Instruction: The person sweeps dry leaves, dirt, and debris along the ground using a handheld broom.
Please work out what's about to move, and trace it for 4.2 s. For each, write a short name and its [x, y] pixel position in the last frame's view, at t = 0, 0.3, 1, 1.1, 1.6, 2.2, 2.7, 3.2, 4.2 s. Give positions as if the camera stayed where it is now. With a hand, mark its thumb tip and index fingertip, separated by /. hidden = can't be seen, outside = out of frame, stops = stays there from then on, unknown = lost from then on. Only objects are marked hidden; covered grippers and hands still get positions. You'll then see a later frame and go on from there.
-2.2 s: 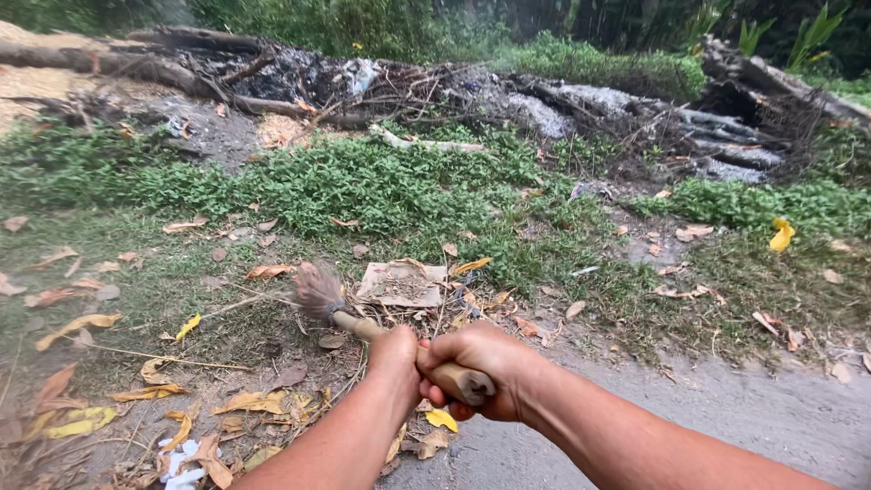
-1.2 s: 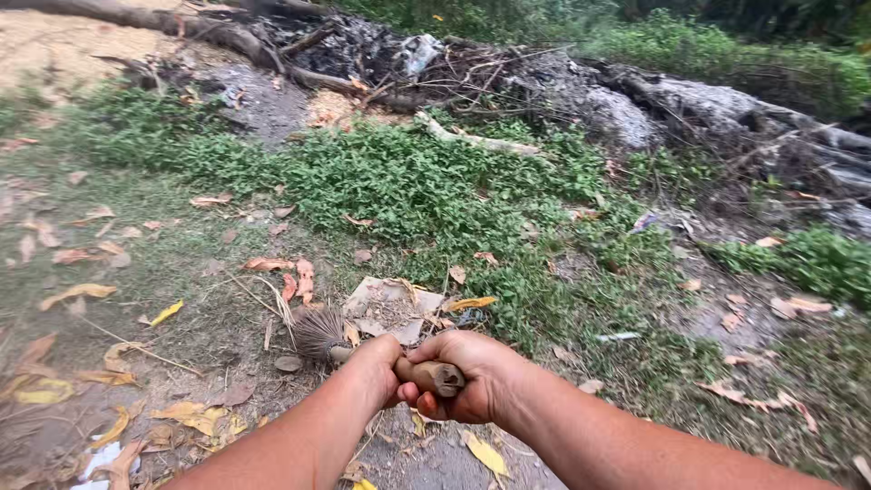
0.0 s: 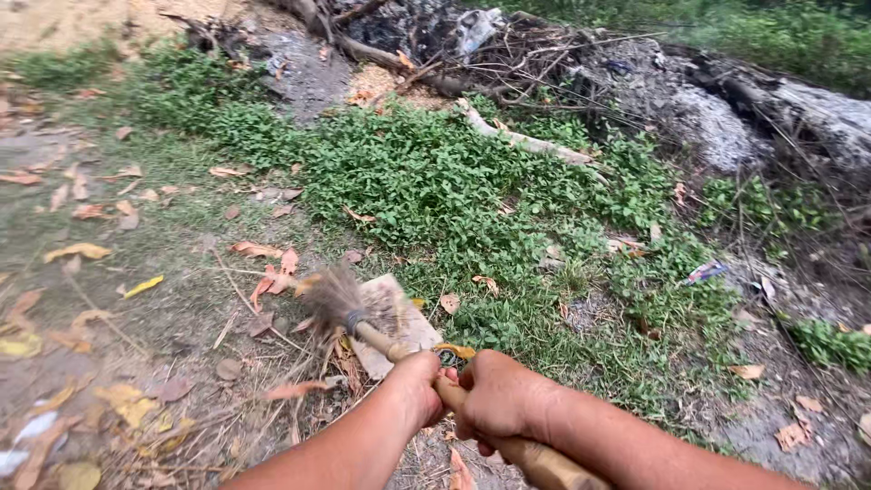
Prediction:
stick broom with bamboo handle: [408, 358] [441, 355] [431, 412] [445, 416] [533, 394] [822, 428] [806, 443] [849, 372] outside
flat brown cardboard piece: [395, 323] [395, 323] [395, 323] [395, 323] [421, 316] [574, 348] [701, 315] [725, 255] [653, 283]
left hand: [437, 362]/[440, 360] [449, 344]/[444, 346] [485, 437]/[482, 437] [497, 440]/[496, 445] [555, 404]/[561, 401] [818, 434]/[801, 426] [863, 460]/[839, 453] [861, 393]/[861, 399] outside
right hand: [447, 414]/[464, 420] [477, 420]/[474, 416] outside outside/[486, 488] [616, 474]/[635, 482] outside outside outside outside

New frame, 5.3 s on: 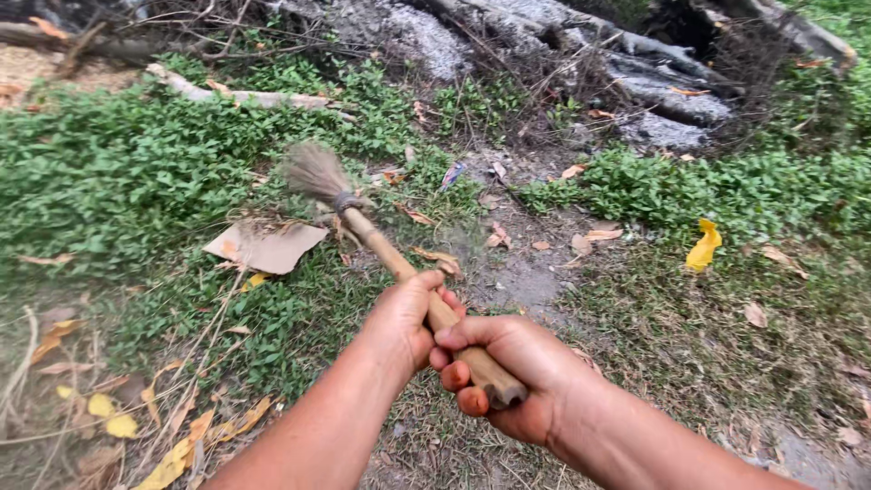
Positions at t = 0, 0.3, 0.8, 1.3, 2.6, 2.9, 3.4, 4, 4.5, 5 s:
stick broom with bamboo handle: [401, 269] [469, 299] [548, 309] [466, 272] [452, 269] [425, 280] [238, 366] [191, 460] [77, 467] outside
left hand: [435, 271]/[437, 282] [501, 308]/[498, 319] [564, 326]/[563, 334] [486, 280]/[488, 293] [483, 273]/[478, 286] [438, 260]/[433, 277] [272, 328]/[271, 341] [246, 409]/[247, 414] [171, 385]/[176, 406] outside
right hand: [446, 338]/[444, 343] [485, 361]/[484, 363] [521, 340]/[521, 345] [475, 326]/[478, 325] [499, 453]/[518, 386] [444, 463]/[442, 445] outside outside outside outside

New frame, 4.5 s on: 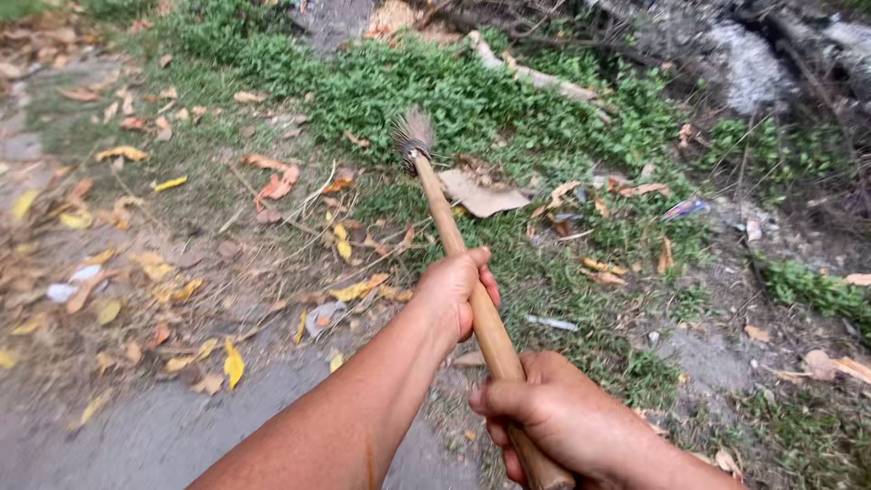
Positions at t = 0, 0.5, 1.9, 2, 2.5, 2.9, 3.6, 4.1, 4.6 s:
stick broom with bamboo handle: [459, 259] [203, 353] [390, 279] [363, 309] outside outside [513, 398] outside [501, 394]
crumpled gray plastic scrap: [325, 317] [325, 317] [325, 317] [325, 317] [325, 317] [325, 317] [536, 240] [558, 217] [558, 217]
left hand: [485, 247]/[483, 262] [238, 323]/[247, 335] [421, 274]/[422, 281] [392, 295]/[397, 303] [253, 455]/[266, 457] [319, 483]/[316, 483] [530, 378]/[532, 389] outside [536, 387]/[533, 394]
right hand: [471, 400]/[497, 416] [242, 449]/[251, 459] [416, 347]/[437, 355] [397, 377]/[413, 384] outside outside outside outside outside

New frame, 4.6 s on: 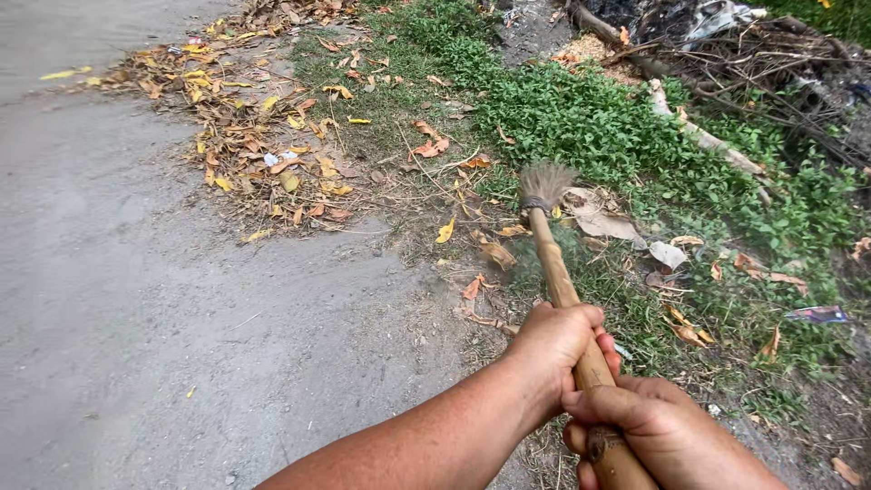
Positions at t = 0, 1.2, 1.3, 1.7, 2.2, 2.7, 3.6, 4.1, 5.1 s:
stick broom with bamboo handle: [566, 299] [682, 390] [659, 404] [594, 453] [674, 462] outside [654, 368] [811, 339] [703, 323]
left hand: [597, 312]/[593, 321] [672, 370]/[674, 383] [657, 382]/[661, 397] [581, 418]/[592, 429] [680, 457]/[661, 453] outside [630, 342]/[642, 354] [799, 337]/[796, 351] [690, 324]/[698, 335]
right hand: [570, 400]/[574, 427] [768, 470]/outside outside outside outside outside [785, 400]/[779, 408] [825, 393]/[812, 406] [805, 364]/[793, 370]

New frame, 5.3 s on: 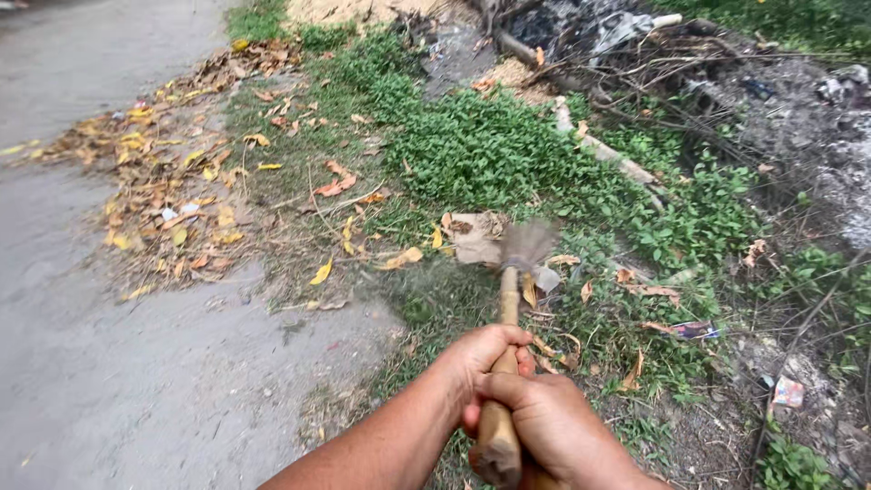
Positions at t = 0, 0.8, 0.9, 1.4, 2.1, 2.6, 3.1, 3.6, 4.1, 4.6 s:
stick broom with bamboo handle: [508, 327] [315, 288] [327, 291] [452, 278] [538, 287] [509, 284] [423, 262] [301, 265] [353, 274] [370, 231]
bright yellow leaf: [321, 274] [321, 274] [321, 274] [330, 229] hidden hidden [343, 220] [343, 220] [343, 220] hidden
left hand: [529, 333]/[526, 345] [348, 278]/[351, 283] [360, 285]/[363, 290] [493, 296]/[494, 299] [580, 308]/[574, 315] [545, 301]/[540, 315] [453, 269]/[451, 279] [335, 266]/[339, 274] [390, 282]/[390, 287] [401, 239]/[404, 247]
right hand: [479, 381]/[481, 405] [370, 295]/[369, 303] [372, 292]/[370, 300] [470, 300]/[468, 314] [522, 332]/[516, 342] [487, 314]/[480, 325] [412, 282]/[406, 292] [327, 280]/[324, 288] [378, 282]/[374, 298] [360, 246]/[359, 251]

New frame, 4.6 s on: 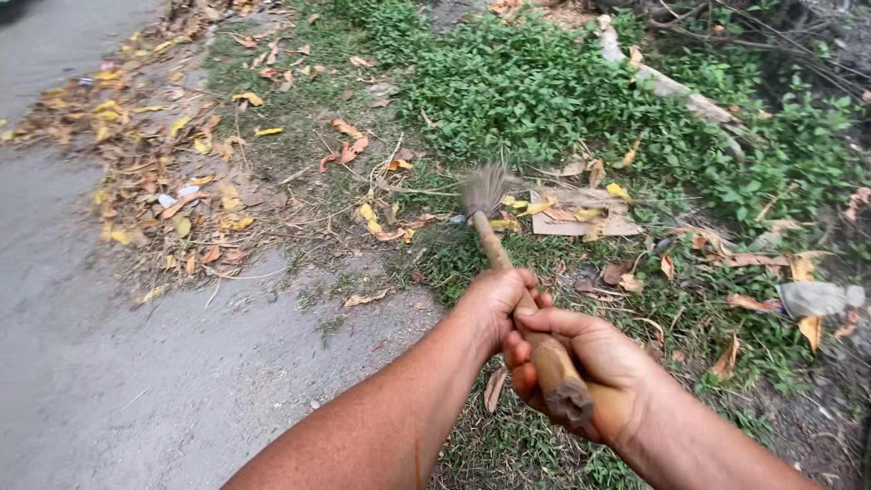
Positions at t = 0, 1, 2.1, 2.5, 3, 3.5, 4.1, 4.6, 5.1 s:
stick broom with bamboo handle: [509, 276] [623, 376] outside outside outside [218, 416] [116, 430] [293, 387] [240, 361]
left hand: [532, 276]/[537, 285] [645, 350]/[644, 362] [467, 483]/outside [349, 443]/[355, 445] [185, 438]/[193, 445] [287, 394]/[289, 407] [175, 383]/[186, 389] [349, 361]/[358, 368] [286, 331]/[292, 343]
right hand: [530, 317]/[527, 324] [734, 477]/[743, 486] outside outside outside [230, 454]/[237, 469] [110, 470]/[121, 474] [298, 417]/[303, 430] [218, 392]/[221, 420]

